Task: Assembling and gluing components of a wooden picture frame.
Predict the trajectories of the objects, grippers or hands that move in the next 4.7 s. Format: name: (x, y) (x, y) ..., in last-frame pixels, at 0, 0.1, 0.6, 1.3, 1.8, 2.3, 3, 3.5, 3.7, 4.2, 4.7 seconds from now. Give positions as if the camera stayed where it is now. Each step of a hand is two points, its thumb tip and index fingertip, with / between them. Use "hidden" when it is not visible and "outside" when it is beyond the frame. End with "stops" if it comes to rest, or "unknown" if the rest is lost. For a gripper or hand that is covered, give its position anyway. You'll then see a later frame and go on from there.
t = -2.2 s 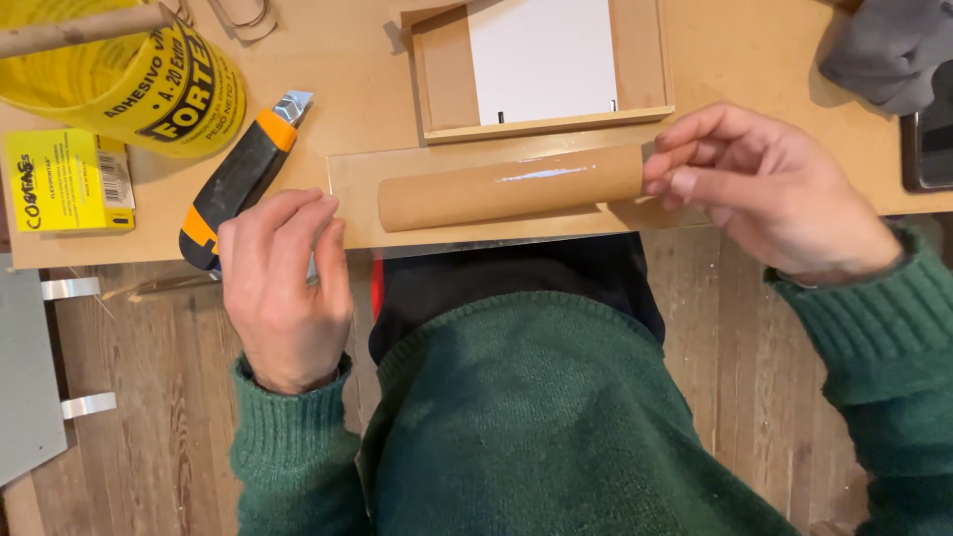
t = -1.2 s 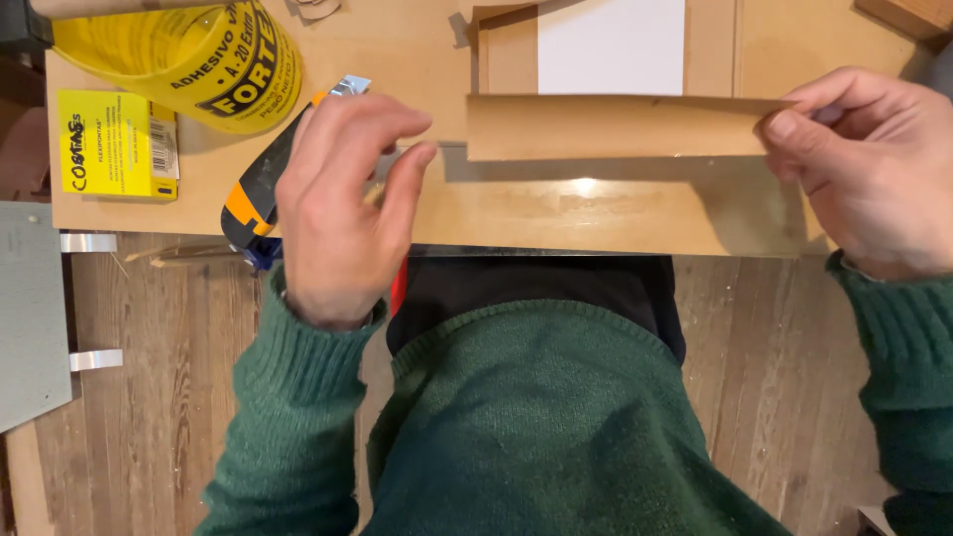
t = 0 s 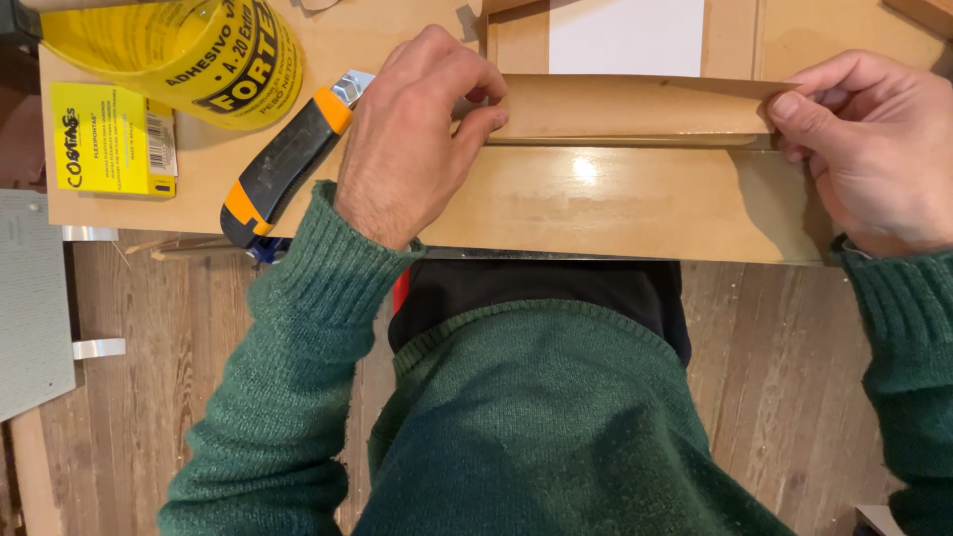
brown paper tape strip: (633, 107) (634, 107) (632, 106) (631, 103) (630, 102) (629, 104) (623, 105) (621, 104) (604, 107) (593, 107) (582, 110)
left hand: (499, 114)/(488, 93) (498, 115)/(488, 94) (497, 117)/(484, 87) (494, 121)/(483, 84) (494, 118)/(483, 83) (493, 120)/(482, 82) (546, 184)/(533, 123) (564, 240)/(482, 140) (614, 240)/(555, 141) (626, 249)/(584, 145) (691, 257)/(650, 145)
right hand: (782, 99)/(787, 93) (781, 98)/(786, 94) (778, 99)/(781, 95) (773, 103)/(778, 102) (771, 99)/(779, 93) (770, 99)/(779, 92) (768, 99)/(773, 94) (763, 106)/(770, 97) (751, 119)/(759, 108) (748, 118)/(753, 101) (738, 120)/(752, 97)

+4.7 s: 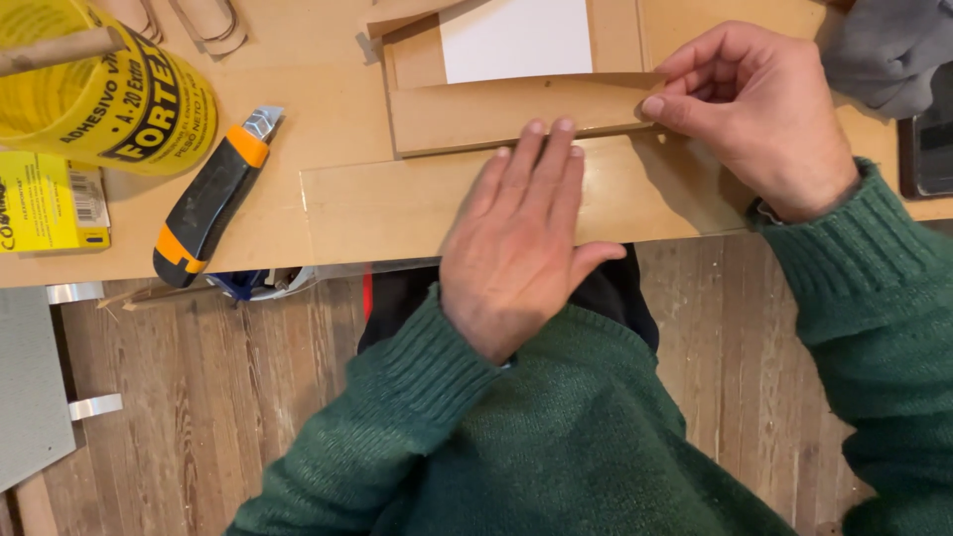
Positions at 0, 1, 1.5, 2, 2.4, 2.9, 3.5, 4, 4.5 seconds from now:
brown paper tape strip: (523, 110) (525, 112) (479, 118) stops
left hand: (623, 248)/(566, 143) (705, 269)/(665, 159) (535, 314)/(491, 324) (505, 285)/(470, 309) (509, 282)/(483, 307) (504, 289)/(485, 304) (502, 285)/(482, 299) (503, 281)/(475, 306) (498, 273)/(480, 295)
right hand: (653, 103)/(664, 79) (667, 106)/(680, 65) (667, 61)/(712, 23) (667, 132)/(719, 13) (537, 141)/(572, 53) (385, 97)/(417, 42) (379, 140)/(412, 85) (586, 125)/(646, 63) outside

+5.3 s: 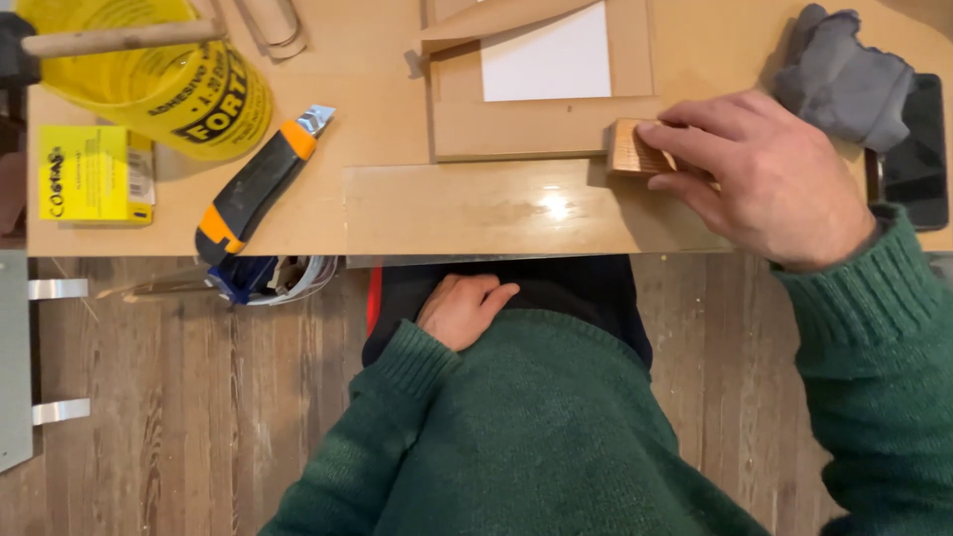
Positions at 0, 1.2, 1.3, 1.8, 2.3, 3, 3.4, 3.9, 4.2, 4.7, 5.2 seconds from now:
small wooden block: (643, 147) (601, 112) (586, 119) (569, 126) (523, 128) (509, 125) (502, 126) (493, 120) (490, 103) (489, 116) (515, 84)
left hand: (514, 285)/(492, 304) (477, 247)/(463, 241) (446, 182)/(428, 178) (439, 144)/(417, 138) (443, 150)/(420, 142) (441, 154)/(425, 123) (440, 154)/(426, 123) (442, 154)/(417, 121) (443, 154)/(414, 123) (444, 156)/(410, 129) (425, 151)/(431, 142)
right hand: (659, 182)/(650, 124) (596, 154)/(599, 69) (585, 151)/(582, 76) (580, 145)/(569, 99) (531, 149)/(517, 102) (514, 148)/(498, 100) (508, 149)/(491, 102) (498, 139)/(485, 97) (499, 130)/(483, 85) (496, 130)/(480, 86) (516, 113)/(507, 56)

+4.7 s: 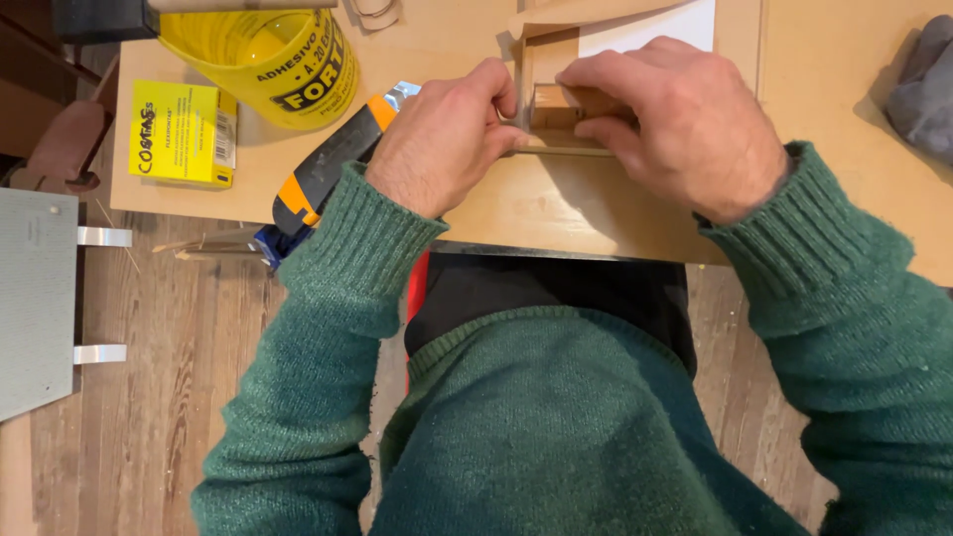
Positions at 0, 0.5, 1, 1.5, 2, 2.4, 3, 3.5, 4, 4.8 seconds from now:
small wooden block: (573, 106) (609, 76) (614, 88) (591, 104) (574, 121) (570, 115) (632, 123) (655, 131) (723, 126) (734, 133)
left hand: (526, 139)/(497, 107) (511, 131)/(518, 123) (507, 142)/(523, 123) (512, 145)/(519, 130) (511, 229)/(497, 225) (520, 191)/(516, 148) (519, 181)/(517, 151) (525, 177)/(520, 153) (681, 152)/(724, 74) (697, 155)/(719, 107)
right hand: (588, 119)/(583, 71) (615, 104)/(622, 43) (615, 113)/(625, 49) (596, 124)/(601, 69) (584, 126)/(578, 79) (581, 133)/(574, 85) (636, 143)/(638, 99) (655, 152)/(660, 97) (760, 200)/(801, 98) (767, 151)/(789, 81)

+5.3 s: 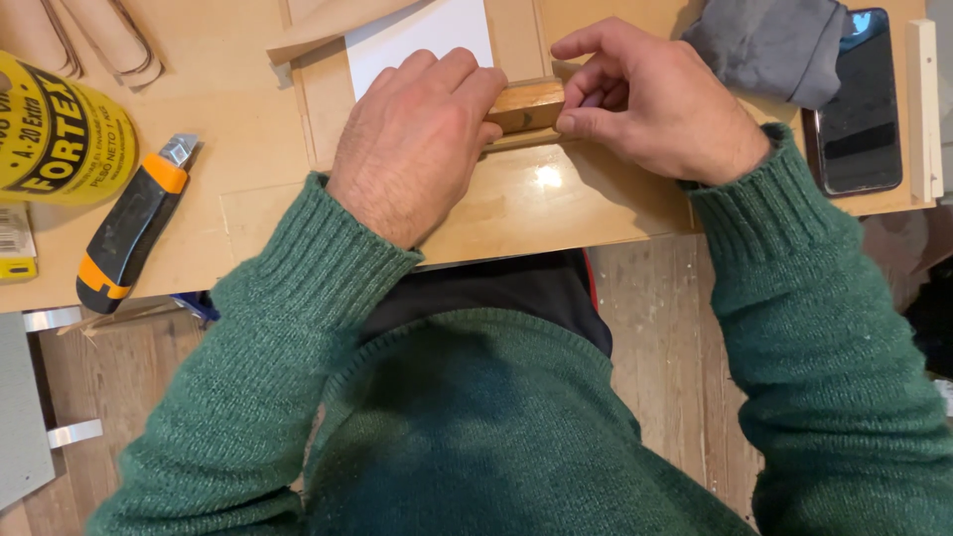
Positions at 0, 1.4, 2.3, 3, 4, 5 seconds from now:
small wooden block: (518, 109) (363, 132) (327, 198) (331, 204) (330, 211) (222, 95)
left hand: (497, 138)/(492, 84) (362, 154)/(335, 113) (332, 223)/(296, 192) (334, 225)/(301, 191) (334, 232)/(301, 199) (199, 121)/(152, 64)
right hand: (571, 116)/(564, 49) (559, 74)/(573, 35) (559, 87)/(575, 31) (565, 102)/(571, 36) (563, 119)/(565, 46) (680, 38)/(686, 17)

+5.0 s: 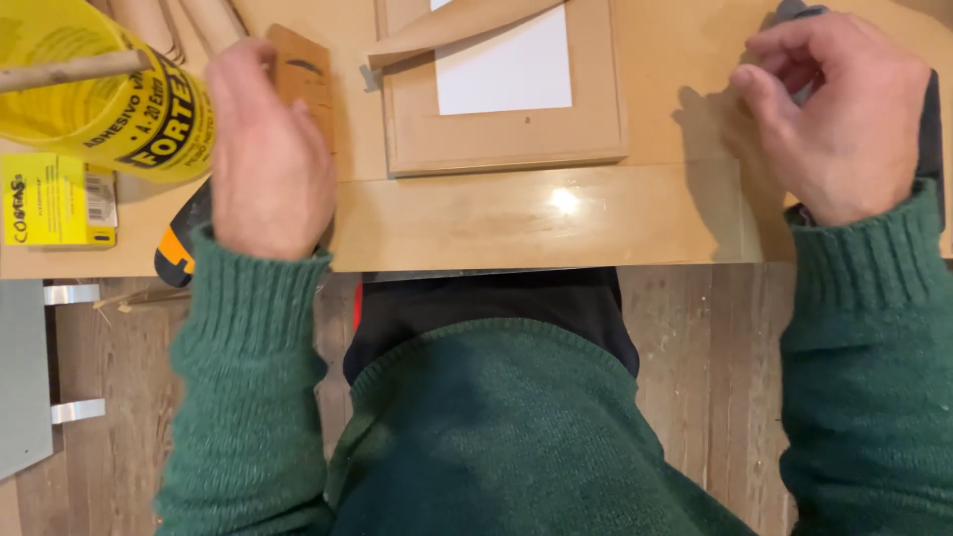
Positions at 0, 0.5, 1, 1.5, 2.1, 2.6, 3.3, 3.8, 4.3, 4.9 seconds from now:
small wooden block: (305, 86) (319, 60) (315, 97) stops
left hand: (285, 109)/(254, 51) (334, 118)/(316, 97) (500, 335)/(474, 334) (496, 323)/(475, 330) (493, 313)/(482, 318) stops
right hand: (759, 75)/(769, 56) (679, 101)/(703, 84) (634, 146)/(677, 135) (550, 157)/(593, 131) (403, 139)/(436, 116) (402, 142)/(432, 120) (454, 183)/(468, 169) (484, 177)/(504, 167) (648, 144)/(677, 119) (646, 130)/(670, 95)

